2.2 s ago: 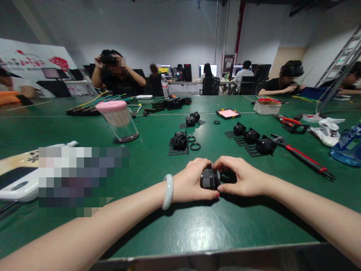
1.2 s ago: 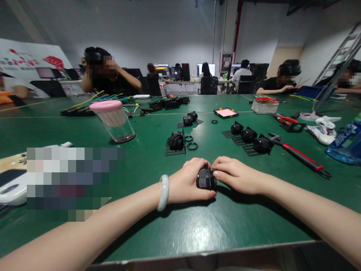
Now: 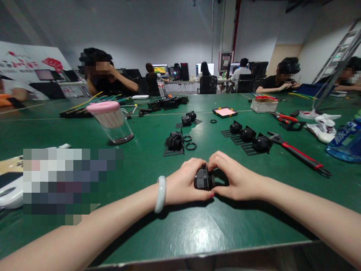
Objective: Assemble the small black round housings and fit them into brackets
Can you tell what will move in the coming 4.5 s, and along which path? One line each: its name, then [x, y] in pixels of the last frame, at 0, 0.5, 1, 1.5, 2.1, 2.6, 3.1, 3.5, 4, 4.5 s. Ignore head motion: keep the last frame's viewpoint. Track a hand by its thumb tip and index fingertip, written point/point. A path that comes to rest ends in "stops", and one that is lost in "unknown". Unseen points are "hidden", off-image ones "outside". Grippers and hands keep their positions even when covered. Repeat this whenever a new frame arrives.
right hand: [218, 189]/[211, 176] [216, 190]/[212, 174] [213, 185]/[210, 173] [212, 177]/[209, 176] [211, 177]/[211, 171] [219, 191]/[211, 174] [216, 191]/[212, 173] [216, 190]/[212, 173] [214, 187]/[210, 173] [214, 183]/[210, 175]

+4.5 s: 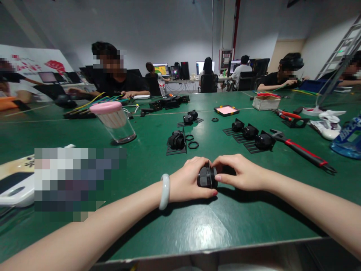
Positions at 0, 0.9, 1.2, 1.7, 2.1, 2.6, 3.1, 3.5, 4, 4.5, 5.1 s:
right hand: [217, 181]/[213, 173] [216, 177]/[215, 174] [218, 183]/[218, 168] [221, 187]/[217, 173] [220, 189]/[218, 173] [218, 187]/[216, 172] [216, 180]/[215, 174] [216, 180]/[216, 173] [221, 189]/[217, 173] [219, 188]/[216, 172] [216, 182]/[216, 174]

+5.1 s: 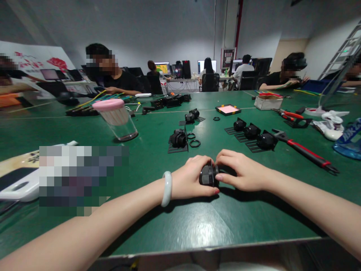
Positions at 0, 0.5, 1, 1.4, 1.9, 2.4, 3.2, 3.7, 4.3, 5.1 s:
right hand: [218, 180]/[217, 172] [220, 188]/[217, 170] [218, 182]/[216, 174] [221, 187]/[216, 169] [221, 187]/[218, 171] [220, 185]/[217, 171] [221, 187]/[218, 171] [218, 182]/[217, 171] [217, 174]/[218, 172] [222, 185]/[217, 172]

